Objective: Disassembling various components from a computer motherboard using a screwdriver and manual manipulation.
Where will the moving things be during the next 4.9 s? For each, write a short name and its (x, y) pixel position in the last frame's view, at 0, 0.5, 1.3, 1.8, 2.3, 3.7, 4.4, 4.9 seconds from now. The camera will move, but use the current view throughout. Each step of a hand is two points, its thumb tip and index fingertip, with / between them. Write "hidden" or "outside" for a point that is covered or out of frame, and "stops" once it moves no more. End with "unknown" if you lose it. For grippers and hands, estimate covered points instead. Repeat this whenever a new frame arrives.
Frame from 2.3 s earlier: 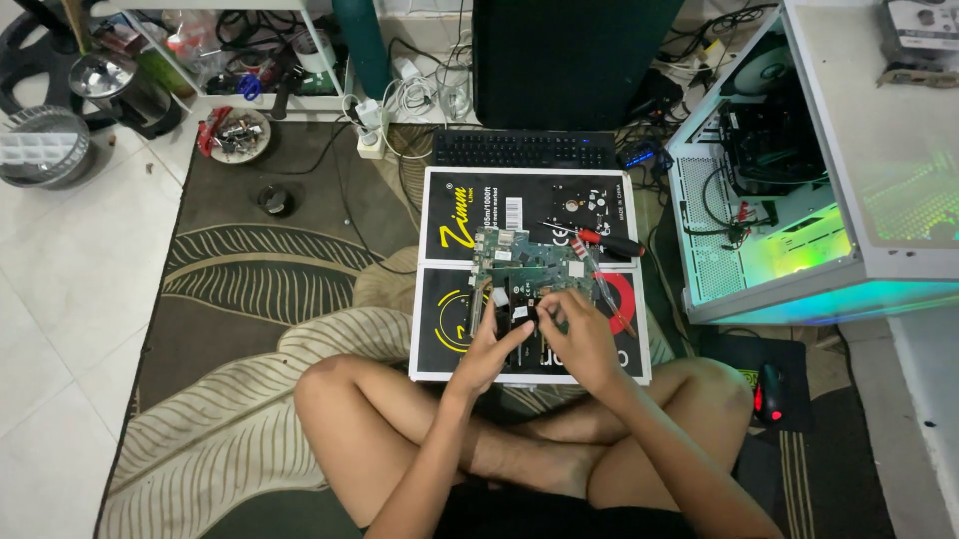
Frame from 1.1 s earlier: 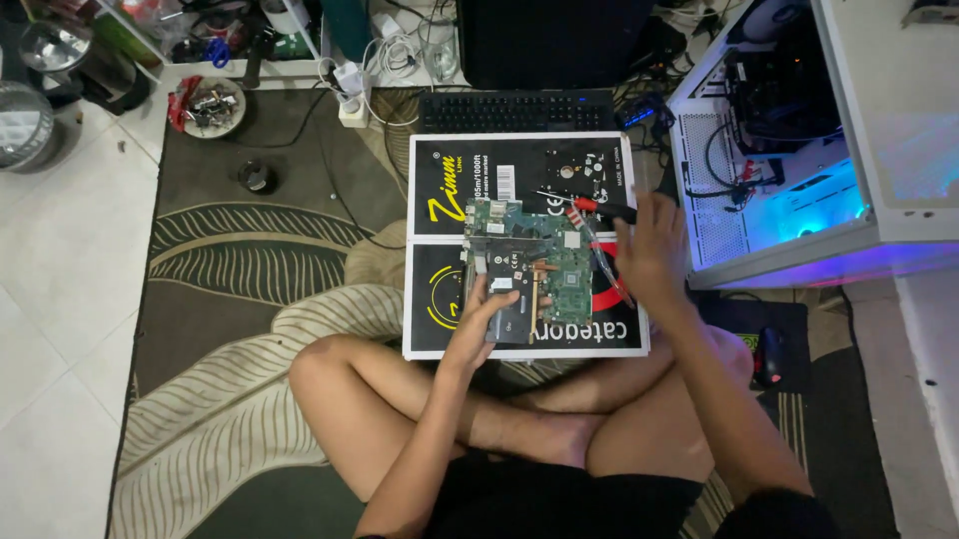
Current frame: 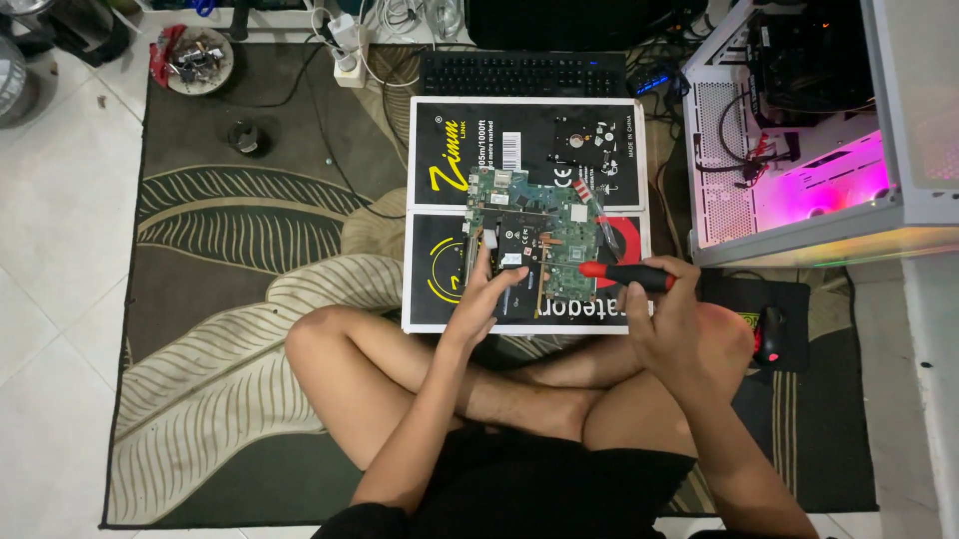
red and black screwdriver: (614, 273) (621, 271) (594, 278) (629, 247) (617, 192) (615, 185) stops
right hand: (638, 284)/(650, 261) (643, 279)/(657, 258) (597, 297)/(600, 266) (646, 256)/(651, 233) (619, 210)/(632, 198) (529, 260)/(530, 254) stops

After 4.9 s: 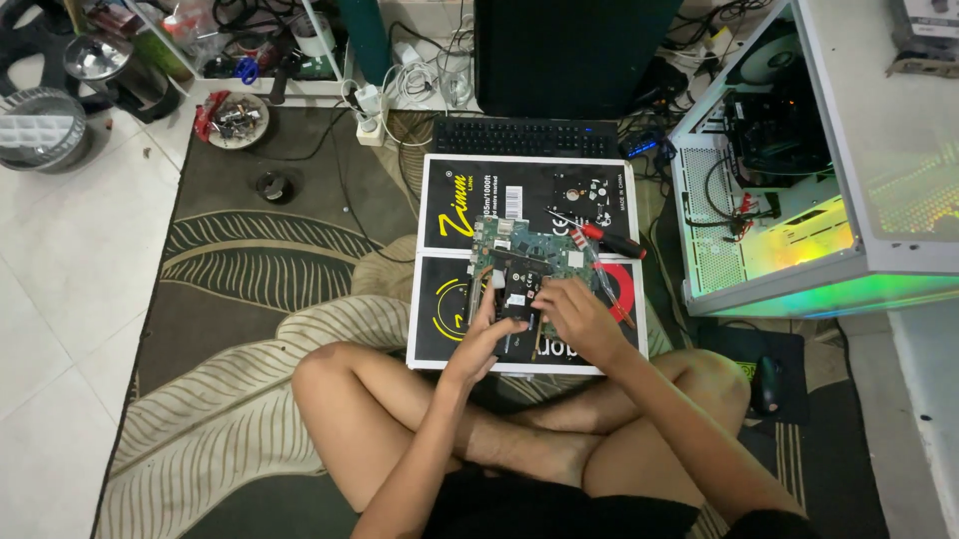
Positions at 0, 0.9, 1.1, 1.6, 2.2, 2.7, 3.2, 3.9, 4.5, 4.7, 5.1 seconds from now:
left hand: (524, 326)/(496, 275) (544, 336)/(511, 270) (531, 322)/(515, 274) (543, 324)/(490, 261) (531, 325)/(496, 274) (542, 332)/(508, 270) (552, 331)/(516, 265) (549, 326)/(519, 276) (560, 321)/(521, 272) (529, 306)/(516, 282) (539, 325)/(514, 271)
right hand: (532, 300)/(536, 300) (549, 303)/(547, 305) (545, 305)/(536, 304) (534, 297)/(534, 296) (543, 304)/(540, 306) (541, 307)/(545, 308) (548, 307)/(546, 308) (541, 314)/(548, 310) (546, 311)/(544, 307) (543, 318)/(536, 312) (547, 310)/(550, 308)

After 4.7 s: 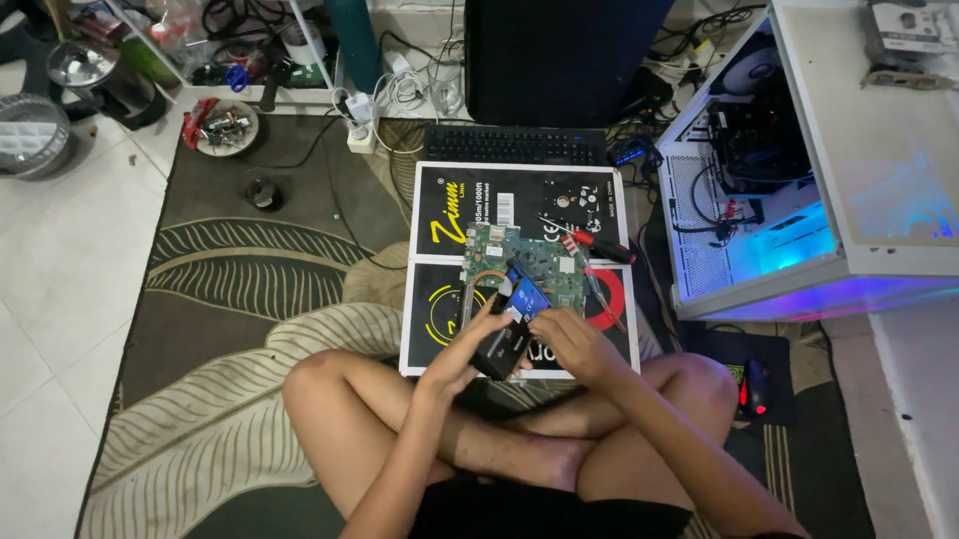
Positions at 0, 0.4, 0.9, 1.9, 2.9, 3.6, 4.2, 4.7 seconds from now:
left hand: (520, 315)/(507, 291) (531, 334)/(505, 281) (534, 323)/(499, 286) (532, 319)/(508, 284) (503, 318)/(490, 293) (502, 315)/(491, 294) (502, 309)/(496, 290) (508, 309)/(502, 287)
right hand: (534, 327)/(527, 320) (538, 319)/(540, 316) (535, 319)/(537, 312) (535, 318)/(533, 314) (535, 317)/(536, 315) (535, 319)/(535, 315) (567, 297)/(556, 296) (570, 296)/(561, 290)

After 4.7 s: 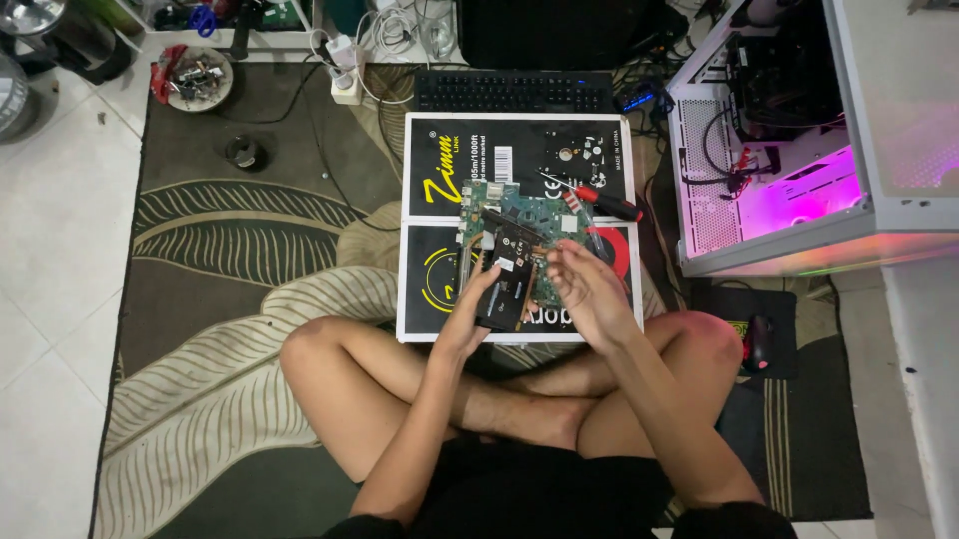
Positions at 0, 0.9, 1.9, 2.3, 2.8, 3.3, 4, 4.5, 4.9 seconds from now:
black graphics card board: (508, 274) (583, 258) (547, 267) (541, 282) (544, 238) (474, 143) (486, 134) stops
green motherboard: (526, 237) (526, 237) (526, 237) (526, 237) (526, 237) (526, 237) (526, 237) (526, 218) (526, 209)
clear toothbrush: (593, 235) (593, 235) (593, 235) (593, 235) (593, 235) (593, 235) (593, 235) (593, 235) (588, 210)
left hand: (503, 268)/(497, 242) (512, 270)/(522, 246) (516, 280)/(509, 245) (525, 287)/(514, 252) (495, 253)/(506, 246) (516, 276)/(525, 246) (476, 253)/(522, 250) (476, 245)/(526, 262) (469, 240)/(521, 260)
right hand: (570, 252)/(561, 245) (893, 257)/(909, 244) unknown

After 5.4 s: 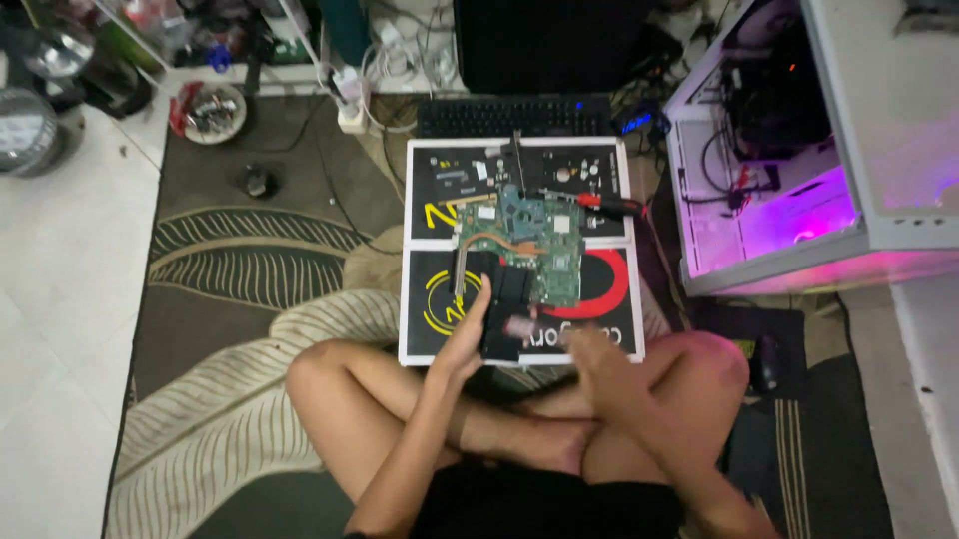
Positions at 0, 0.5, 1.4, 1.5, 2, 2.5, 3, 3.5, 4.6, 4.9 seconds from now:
clear toothbrush: (557, 335) (548, 318) (547, 311) (546, 313) (557, 316) (556, 303) (564, 306) (538, 315) (544, 328) (552, 325)
right hand: (571, 346)/(568, 341) (574, 336)/(567, 332) (573, 311)/(563, 306) (575, 308)/(566, 303) (578, 314)/(570, 305) (581, 308)/(561, 301) (586, 310)/(573, 308) (559, 322)/(550, 315) (566, 342)/(541, 329) (570, 343)/(555, 334)

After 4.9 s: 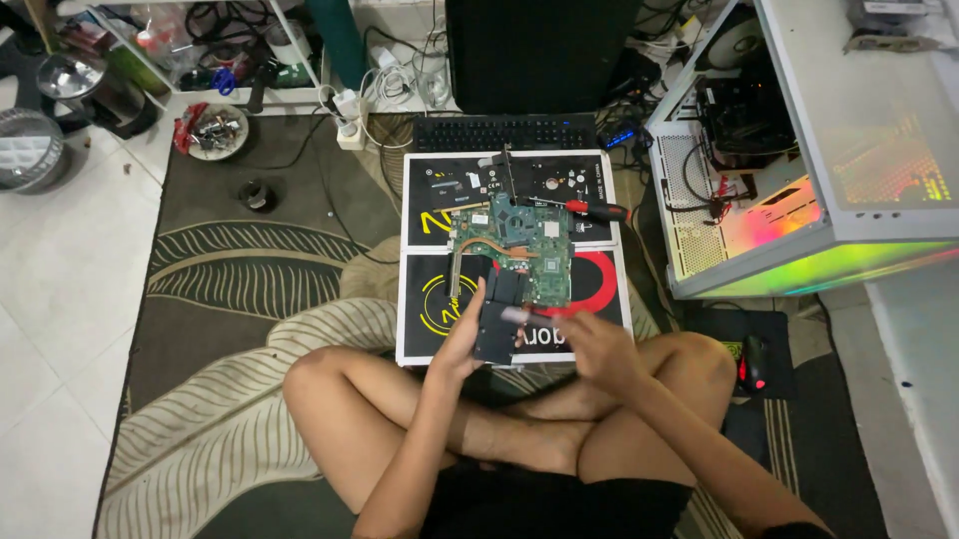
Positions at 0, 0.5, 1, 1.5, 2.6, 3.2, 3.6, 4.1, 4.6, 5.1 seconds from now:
clear toothbrush: (545, 320) (549, 322) (533, 336) (514, 362) (519, 346) (523, 329) (527, 354) (528, 354) (542, 308) (520, 325)
right hand: (564, 346)/(549, 338) (575, 347)/(557, 341) (567, 348)/(545, 339) (549, 356)/(530, 350) (554, 354)/(535, 346) (549, 344)/(536, 340) (562, 355)/(544, 348) (562, 353)/(543, 348) (558, 316)/(546, 315) (546, 333)/(534, 329)

